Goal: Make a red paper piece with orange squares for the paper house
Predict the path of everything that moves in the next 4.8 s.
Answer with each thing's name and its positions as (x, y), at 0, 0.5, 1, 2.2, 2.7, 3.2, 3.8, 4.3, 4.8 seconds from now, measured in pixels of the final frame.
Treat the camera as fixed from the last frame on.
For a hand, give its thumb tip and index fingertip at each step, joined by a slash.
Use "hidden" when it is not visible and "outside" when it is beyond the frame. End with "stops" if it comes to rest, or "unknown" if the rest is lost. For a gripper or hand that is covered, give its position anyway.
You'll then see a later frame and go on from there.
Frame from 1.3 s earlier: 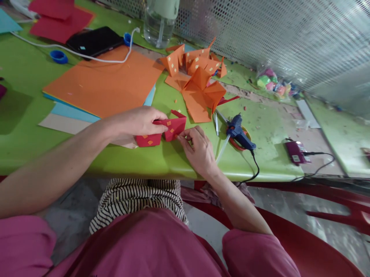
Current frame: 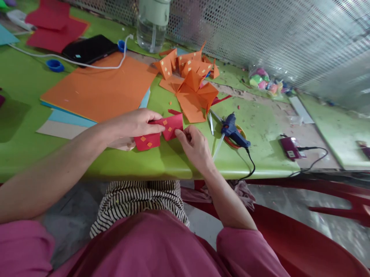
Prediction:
red paper piece with orange squares: (162, 131) (163, 126) (198, 99) hidden hidden (220, 83) stops
orange paper sheet: (103, 88) (103, 88) (103, 88) (103, 88) (103, 88) (103, 88) (103, 88) (103, 88) (106, 75)
left hand: (165, 130)/(161, 133) (168, 128)/(163, 128) (177, 76)/(173, 80) unknown
right hand: (179, 130)/(186, 140) (181, 126)/(180, 125) (218, 108)/(220, 99) unknown

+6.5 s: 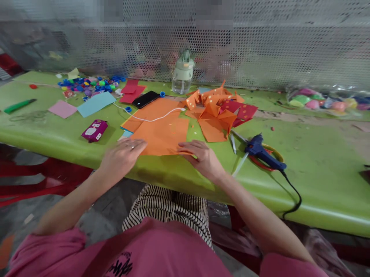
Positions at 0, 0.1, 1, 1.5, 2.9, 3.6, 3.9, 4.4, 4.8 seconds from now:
orange paper sheet: (161, 134) (149, 150) (178, 146) (181, 149) (172, 146) (173, 144) (174, 144) stops
left hand: (132, 153)/(151, 145) (120, 169)/(141, 156) (139, 164)/(150, 161) (146, 163)/(144, 162) (145, 167)/(147, 163) (144, 169)/(147, 163) (144, 169)/(147, 163) (143, 170)/(148, 164) (155, 166)/(154, 160)
right hand: (183, 155)/(175, 155) (178, 166)/(167, 165) (194, 175)/(185, 169) (188, 162)/(203, 172) (190, 151)/(204, 159) (190, 149)/(203, 156) (191, 148)/(203, 155) stops

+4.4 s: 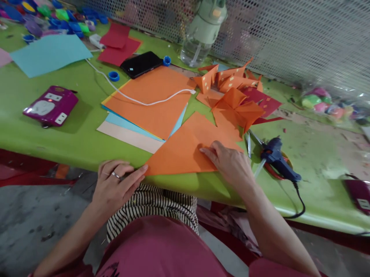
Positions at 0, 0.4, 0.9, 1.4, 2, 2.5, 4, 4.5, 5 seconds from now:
orange paper sheet: (191, 148) (193, 147) (193, 146) (192, 146) (193, 146) (193, 145) (192, 143) (199, 147) (201, 147)
left hand: (139, 173)/(146, 167) (156, 172)/(155, 162) (166, 171)/(161, 153) (164, 170)/(160, 156) (164, 171)/(160, 155) (162, 171)/(160, 155) (206, 182)/(191, 148) (192, 188)/(191, 150) (194, 190)/(191, 150)
right hand: (201, 148)/(212, 153) (200, 147)/(210, 152) (199, 146)/(210, 151) (200, 146)/(210, 151) (205, 148)/(214, 157) (202, 146)/(211, 153) (202, 145)/(207, 135) (190, 198)/(195, 167) (210, 192)/(227, 165)

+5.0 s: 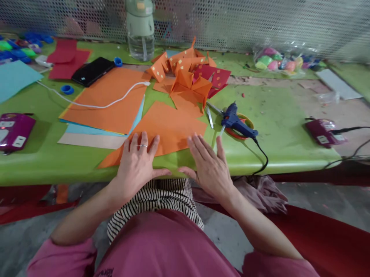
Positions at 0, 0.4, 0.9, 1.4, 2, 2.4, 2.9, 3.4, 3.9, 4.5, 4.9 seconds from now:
orange paper sheet: (162, 129) (163, 128) (165, 126) (163, 127) (165, 125) (164, 126) (168, 125) (159, 131) (151, 138) (141, 147) (160, 115)
left hand: (168, 170)/(156, 135) (175, 169)/(166, 140) (169, 173)/(164, 148) (156, 178)/(152, 152) (142, 181)/(135, 148) (158, 181)/(143, 143) (153, 191)/(134, 146) (129, 177)/(121, 155) (97, 171)/(115, 160) (152, 179)/(159, 170) (69, 147)/(81, 154)
right hand: (178, 167)/(187, 138) (168, 169)/(170, 141) (169, 165)/(167, 141) (167, 166)/(166, 141) (169, 163)/(170, 138) (169, 162)/(172, 137) (167, 164)/(173, 137) (165, 171)/(169, 142) (170, 165)/(171, 149) (162, 194)/(158, 173) (213, 191)/(200, 124)

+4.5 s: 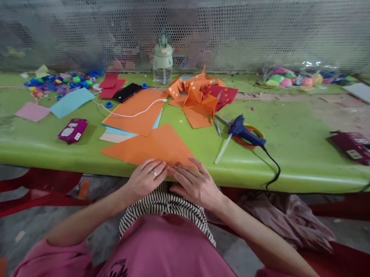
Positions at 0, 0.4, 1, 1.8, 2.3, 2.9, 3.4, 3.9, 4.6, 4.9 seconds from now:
orange paper sheet: (156, 148) (174, 122) (169, 137) (176, 131) (180, 134) (176, 144) (176, 144) (181, 147) stops
blue hot glue gun: (243, 131) (243, 131) (243, 131) (243, 131) (243, 131) (243, 131) (243, 131) (240, 131) (261, 125) (263, 127)
orange-handled scissors: (244, 140) (244, 140) (244, 140) (244, 140) (244, 140) (244, 140) (244, 140) (230, 127) (249, 122) (264, 134)
left hand: (163, 174)/(170, 168) (127, 126)/(129, 133) (154, 110)/(154, 112) (169, 132)/(163, 118) (164, 123)/(160, 109) (155, 133)/(150, 113) (142, 137)/(140, 122) (153, 132)/(153, 120) (158, 130)/(158, 118) (160, 128)/(160, 115)
right hand: (172, 187)/(169, 168) (207, 168)/(201, 126) (175, 148)/(175, 129) (161, 175)/(164, 146) (184, 161)/(187, 143) (186, 140)/(194, 125) (182, 145)/(188, 132) (239, 138)/(243, 125) (256, 130)/(261, 120) (204, 133)/(206, 125)

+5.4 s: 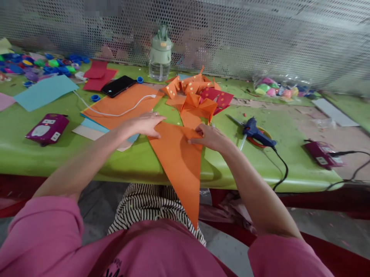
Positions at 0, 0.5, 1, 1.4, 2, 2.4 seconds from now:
orange paper sheet: (182, 158) (185, 163) (185, 174) (181, 162) (182, 174) (184, 175)
left hand: (159, 135)/(165, 118) (155, 136)/(157, 128) (147, 153)/(151, 156) (147, 143)/(151, 143) (146, 154)/(155, 155) (145, 156)/(157, 152)
right hand: (188, 140)/(194, 133) (197, 145)/(197, 145) (202, 168)/(194, 169) (202, 154)/(191, 151) (202, 162)/(195, 162) (205, 155)/(196, 154)

